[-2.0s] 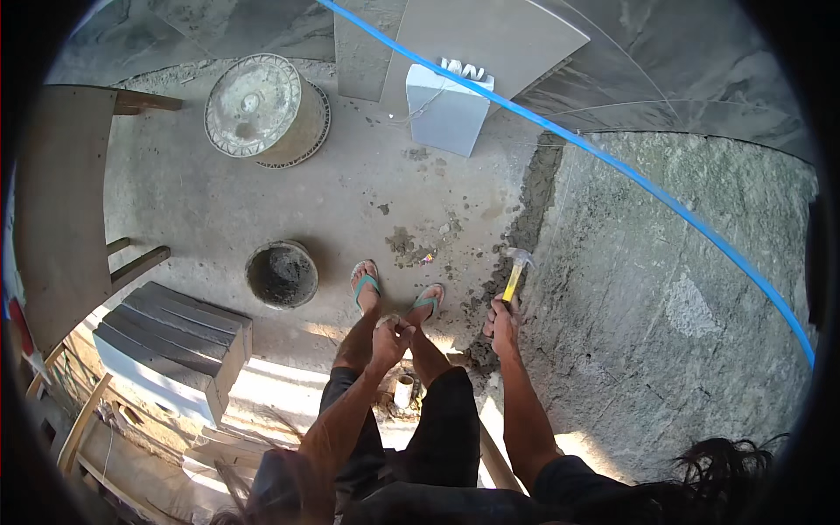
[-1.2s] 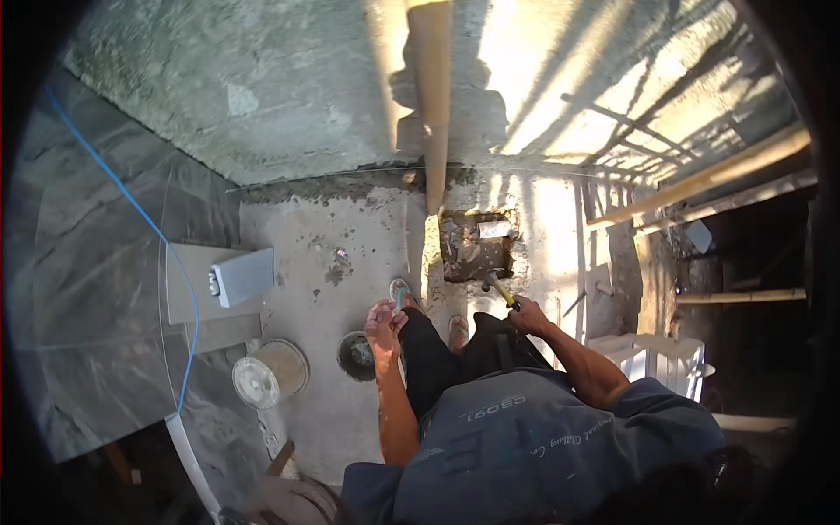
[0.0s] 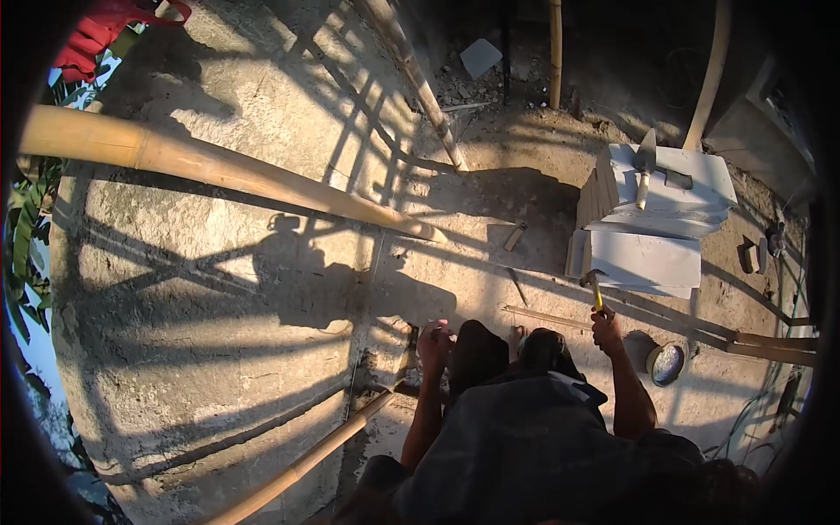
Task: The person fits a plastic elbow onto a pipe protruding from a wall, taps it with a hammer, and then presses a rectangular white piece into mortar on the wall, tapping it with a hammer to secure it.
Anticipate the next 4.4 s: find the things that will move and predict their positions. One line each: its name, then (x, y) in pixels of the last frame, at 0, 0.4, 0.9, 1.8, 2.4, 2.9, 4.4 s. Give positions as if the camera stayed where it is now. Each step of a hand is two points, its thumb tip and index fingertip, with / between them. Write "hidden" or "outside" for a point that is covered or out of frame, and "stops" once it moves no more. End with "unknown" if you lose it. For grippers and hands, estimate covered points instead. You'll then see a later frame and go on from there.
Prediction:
claw hammer with yellow handle: (598, 298) (574, 215) (540, 92) (481, 77) (474, 95) stops
thin white string line: (371, 282) (371, 282) (371, 282) (371, 282) (371, 282) (371, 282) (410, 141)
left hand: (445, 329)/(444, 324) (448, 220)/(450, 220) (457, 92)/(459, 97) (439, 81)/(441, 84) (427, 92)/(428, 93) (430, 83)/(429, 83) (422, 87)/(422, 87)
right hand: (594, 314)/(592, 315) (570, 226)/(569, 225) (535, 95)/(536, 100) (482, 78)/(488, 78) (480, 93)/(483, 93) (433, 80)/(433, 83) (427, 82)/(427, 85)

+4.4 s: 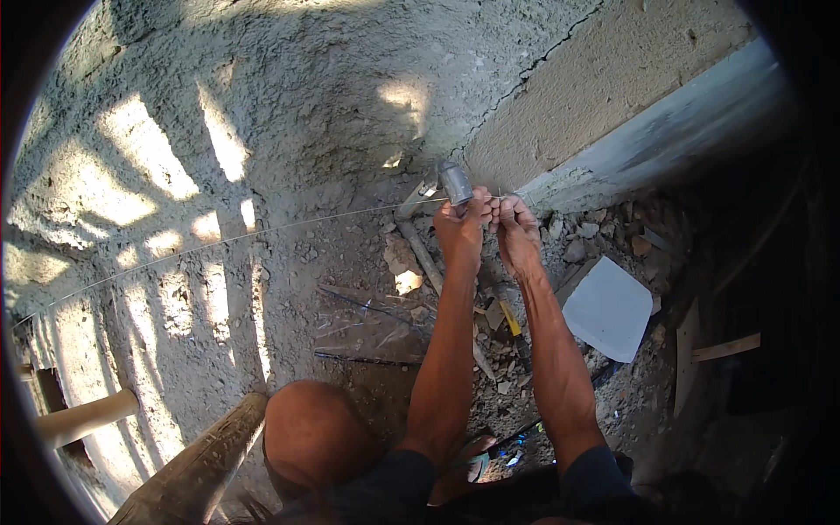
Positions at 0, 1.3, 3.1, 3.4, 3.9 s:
thin white string line: (262, 231) (278, 229) (282, 222) stops
right hand: (505, 200)/(493, 206) (506, 206)/(500, 203) (490, 192)/(487, 188) (492, 193)/(491, 188) (497, 192)/(493, 188)

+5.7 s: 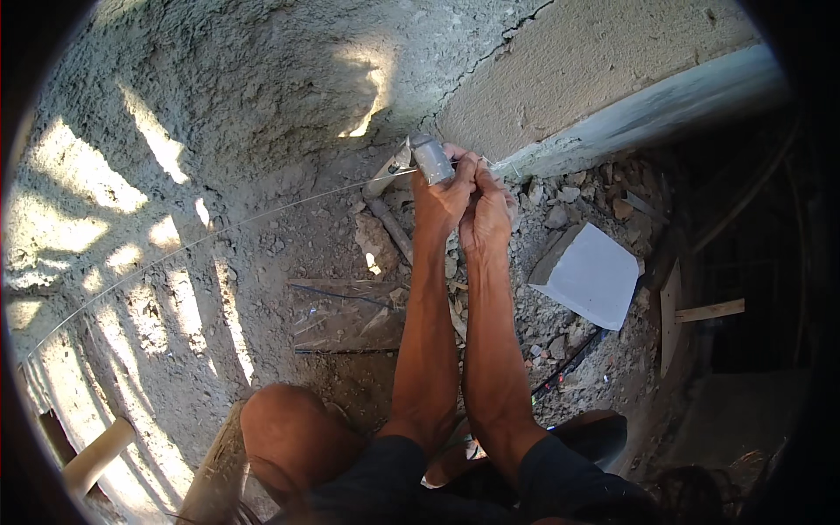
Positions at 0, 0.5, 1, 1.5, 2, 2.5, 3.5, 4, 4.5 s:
thin white string line: (252, 218) (257, 219) (272, 221) (278, 214) (268, 205) (275, 202) stops
left hand: (470, 160)/(469, 160) (474, 170)/(470, 166) (476, 167)/(477, 165) (484, 159)/(483, 161) (486, 155)/(485, 158) (485, 156)/(485, 157) (488, 153)/(487, 153) stops
right hand: (480, 166)/(467, 160) (485, 163)/(475, 161) (491, 168)/(485, 170) (534, 201)/(536, 202) (539, 239)/(544, 239) (544, 266)/(548, 268) (537, 282)/(538, 286) (480, 150)/(463, 147) (485, 149)/(470, 151)

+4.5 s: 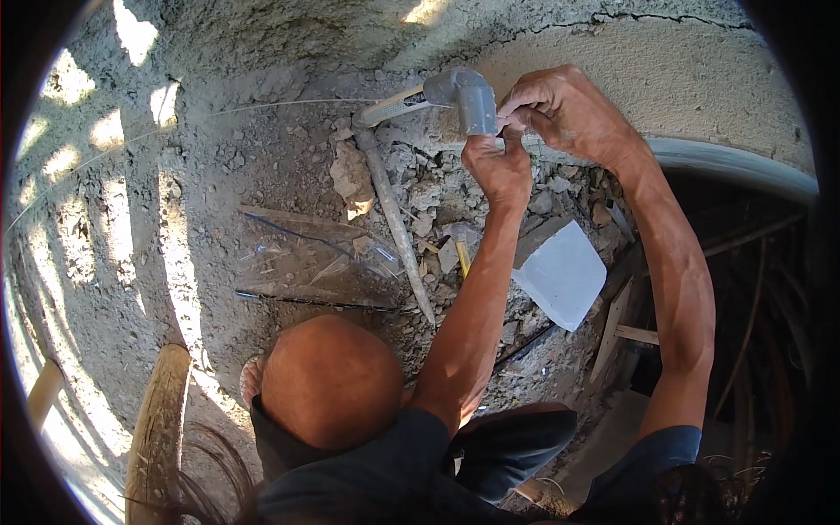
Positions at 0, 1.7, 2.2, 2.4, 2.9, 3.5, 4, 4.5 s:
thin white string line: (252, 106) (241, 117) (257, 119) (256, 118) (236, 141) (238, 137) (236, 141) (242, 143)
left hand: (512, 123)/(511, 113) (525, 123)/(521, 127) (508, 122)/(515, 127) (506, 123)/(515, 120) (508, 131)/(516, 121) (502, 130)/(514, 122) (498, 133)/(505, 125) (503, 134)/(507, 127)
right hand: (520, 115)/(503, 111) (558, 159)/(554, 127) (518, 136)/(513, 122) (519, 145)/(513, 130) (509, 147)/(517, 142) (505, 145)/(511, 142) stops

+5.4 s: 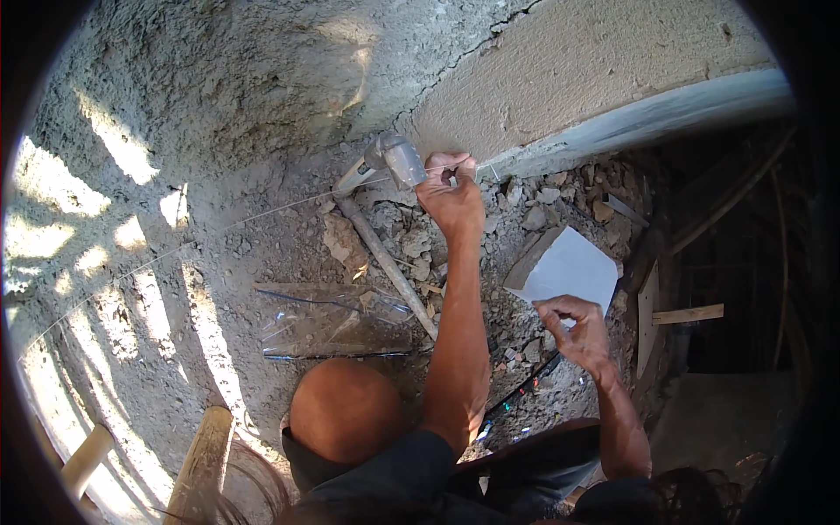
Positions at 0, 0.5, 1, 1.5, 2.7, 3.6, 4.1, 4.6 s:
claw hammer with yellow handle: (463, 295) (463, 295) (463, 295) (464, 306) (499, 211) (471, 263) (501, 207) (487, 243)
thin white string line: (249, 219) (235, 212) (270, 171) hidden (237, 216) (232, 219) (230, 213) (231, 222)
left hand: (465, 160)/(460, 159) (468, 158)/(460, 157) (453, 147)/(448, 145) (460, 158)/(453, 155) (476, 160)/(462, 165) (475, 158)/(464, 159) (478, 163)/(460, 165) (477, 164)/(460, 162)
right hand: (541, 312)/(537, 307) (490, 376)/(504, 398) (541, 355)/(546, 359) (474, 326)/(484, 318) (559, 241)/(517, 202) (541, 267)/(504, 230) (553, 238)/(528, 195) (544, 266)/(516, 218)

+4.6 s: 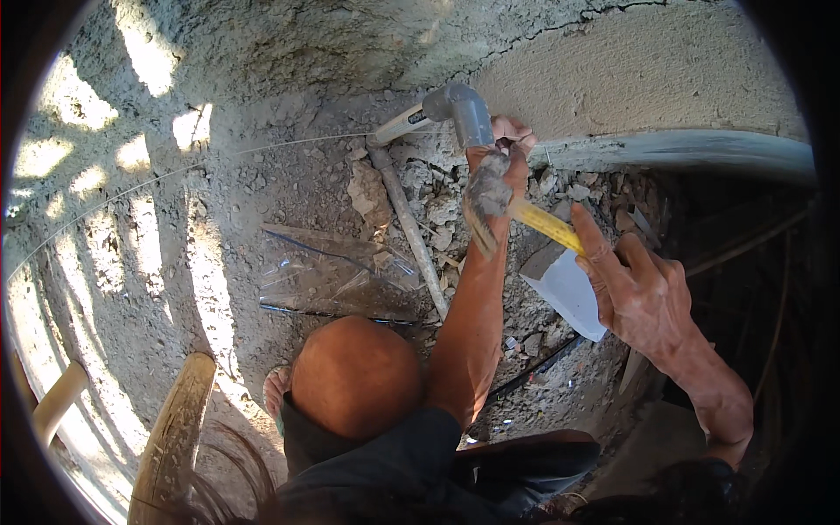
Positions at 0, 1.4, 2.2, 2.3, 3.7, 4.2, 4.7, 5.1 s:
claw hammer with yellow handle: (549, 226) (567, 239) (571, 191) (570, 188) (543, 228) (562, 187) (557, 259) (573, 328)
right hand: (592, 264)/(581, 207) (599, 278)/(598, 230) (607, 241)/(597, 208) (609, 235)/(600, 204) (585, 251)/(589, 223) (596, 214)/(605, 193) (598, 282)/(608, 250) (584, 352)/(589, 349)

